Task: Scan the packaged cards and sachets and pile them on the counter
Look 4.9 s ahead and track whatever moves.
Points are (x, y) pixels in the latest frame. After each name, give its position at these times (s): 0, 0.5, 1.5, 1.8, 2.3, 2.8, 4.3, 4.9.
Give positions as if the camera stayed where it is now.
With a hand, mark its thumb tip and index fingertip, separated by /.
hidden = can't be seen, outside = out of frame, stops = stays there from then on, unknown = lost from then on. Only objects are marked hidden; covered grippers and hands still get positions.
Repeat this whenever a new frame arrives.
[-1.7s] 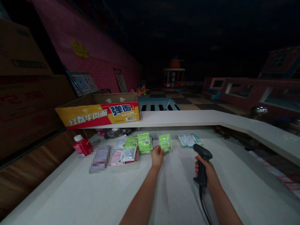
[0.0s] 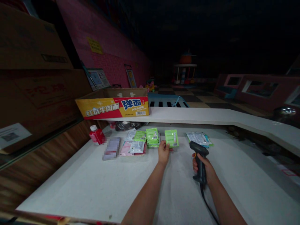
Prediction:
black barcode scanner: (200, 156) (200, 158) (210, 155) (218, 156) (219, 156) (214, 155) (206, 168) (207, 155)
green sachet: (172, 138) (152, 134) stops
silver sachet: (199, 138) (199, 138) (199, 138) (199, 138) (197, 135) (180, 140) (179, 145) (179, 144)
left hand: (171, 143)/(168, 145) (149, 134)/(148, 133) (173, 142)/(174, 139) (191, 142)/(192, 142) (197, 141)/(196, 141) (177, 141)/(173, 143) (172, 142)/(170, 144) (172, 141)/(169, 144)
right hand: (197, 154)/(194, 156) (196, 154)/(193, 157) (207, 151)/(203, 154) (215, 150)/(211, 153) (215, 150)/(211, 153) (210, 150)/(207, 153) (197, 173)/(202, 178) (203, 150)/(199, 153)

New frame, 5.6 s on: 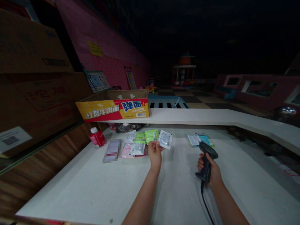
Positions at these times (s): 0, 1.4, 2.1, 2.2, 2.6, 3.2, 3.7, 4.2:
black barcode scanner: (208, 157) (216, 157) (215, 157) (214, 157) (209, 158) (200, 168) (203, 172) (204, 156)
silver sachet: (165, 139) (146, 137) stops
silver sachet: (194, 139) (194, 139) (192, 137) (186, 138) (176, 145) (176, 148) stops
left hand: (158, 142)/(157, 145) (186, 145)/(187, 144) (189, 139)/(188, 138) (183, 138)/(183, 138) (170, 143)/(168, 144) (169, 145)/(168, 143) (169, 145)/(169, 143) (168, 145)/(169, 145)
right hand: (205, 154)/(201, 156) (212, 153)/(208, 155) (213, 151)/(208, 155) (212, 151)/(208, 155) (206, 153)/(202, 156) (192, 173)/(196, 175) (195, 177)/(201, 180) (200, 151)/(198, 155)

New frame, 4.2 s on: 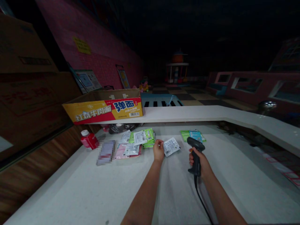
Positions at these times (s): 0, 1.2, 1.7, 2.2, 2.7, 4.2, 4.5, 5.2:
black barcode scanner: (196, 151) (199, 154) (202, 153) (209, 151) (207, 151) (194, 163) (194, 162) (183, 155)
silver sachet: (171, 147) (133, 137) stops
green sachet: (186, 135) (186, 135) (186, 135) (186, 135) hidden (166, 138) stops
left hand: (162, 143)/(163, 144) (129, 142)/(130, 138) (149, 138)/(151, 135) (181, 140)/(183, 140) unknown
right hand: (192, 147)/(191, 151) (195, 151)/(194, 153) (199, 149)/(196, 151) (206, 147)/(203, 149) (205, 146)/(201, 149) (185, 165)/(190, 169) (186, 164)/(190, 168) (175, 153)/(179, 158)

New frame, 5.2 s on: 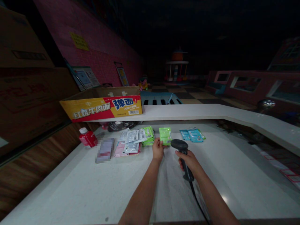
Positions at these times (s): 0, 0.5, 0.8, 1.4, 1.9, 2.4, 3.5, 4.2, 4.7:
black barcode scanner: (183, 153) (195, 150) (200, 151) (199, 152) (200, 151) (208, 151) (211, 152) (195, 150) (193, 160)
green sachet: (165, 136) (166, 136) (168, 138) (136, 133) (134, 135) stops
blue sachet: (195, 135) (195, 135) (195, 135) (195, 135) (195, 135) (195, 135) (188, 132) (166, 136) (165, 137)
left hand: (164, 140)/(162, 141) (164, 140)/(162, 141) (166, 141)/(164, 142) (131, 136)/(133, 136) (135, 137)/(133, 133) (179, 141)/(181, 138) (183, 137)/(180, 137) (165, 139)/(163, 140) (164, 139)/(163, 141)
right hand: (175, 151)/(179, 156) (190, 146)/(189, 150) (198, 148)/(194, 150) (197, 149)/(194, 151) (198, 148)/(194, 151) (205, 145)/(202, 150) (208, 145)/(205, 149) (190, 147)/(187, 147) (185, 161)/(189, 168)

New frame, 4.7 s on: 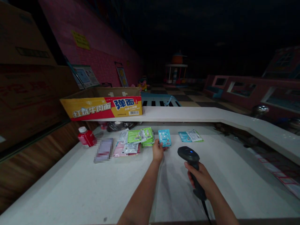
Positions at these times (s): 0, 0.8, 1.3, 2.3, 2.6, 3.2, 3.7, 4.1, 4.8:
black barcode scanner: (192, 161) (195, 152) (195, 152) (195, 152) (197, 152) (207, 151) (207, 152) (200, 152) (192, 158)
blue sachet: (165, 138) (165, 138) (167, 140) (144, 135) stops
blue sachet: (184, 136) (184, 136) (184, 136) (184, 136) (184, 136) (184, 135) (179, 136) (169, 136) (166, 135)
left hand: (164, 140)/(162, 142) (164, 140)/(162, 142) (165, 142)/(163, 144) (138, 136)/(135, 137) (149, 134)/(147, 133) (185, 138)/(180, 138) (179, 139)/(175, 137) (167, 140)/(162, 141) (163, 139)/(162, 140)
right hand: (184, 162)/(187, 169) (189, 149)/(189, 152) (192, 150)/(189, 151) (192, 150)/(190, 151) (194, 149)/(192, 150) (203, 146)/(202, 149) (202, 146)/(202, 150) (195, 148)/(195, 151) (184, 160)/(186, 162)

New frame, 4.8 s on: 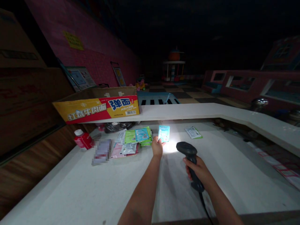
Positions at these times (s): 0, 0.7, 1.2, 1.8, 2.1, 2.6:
black barcode scanner: (190, 156) (190, 148) (193, 150) (194, 151) (193, 151) (204, 148)
blue sachet: (164, 134) (164, 133) (166, 135) (131, 136) stops
left hand: (162, 138)/(161, 139) (163, 137)/(161, 139) (162, 139)/(161, 142) (125, 139)/(126, 140) (127, 139)/(124, 137) (168, 139)/(170, 137)
right hand: (182, 158)/(185, 161) (186, 146)/(185, 149) (190, 147)/(187, 149) (189, 148)/(187, 150) (189, 148)/(187, 150) (201, 144)/(198, 147)

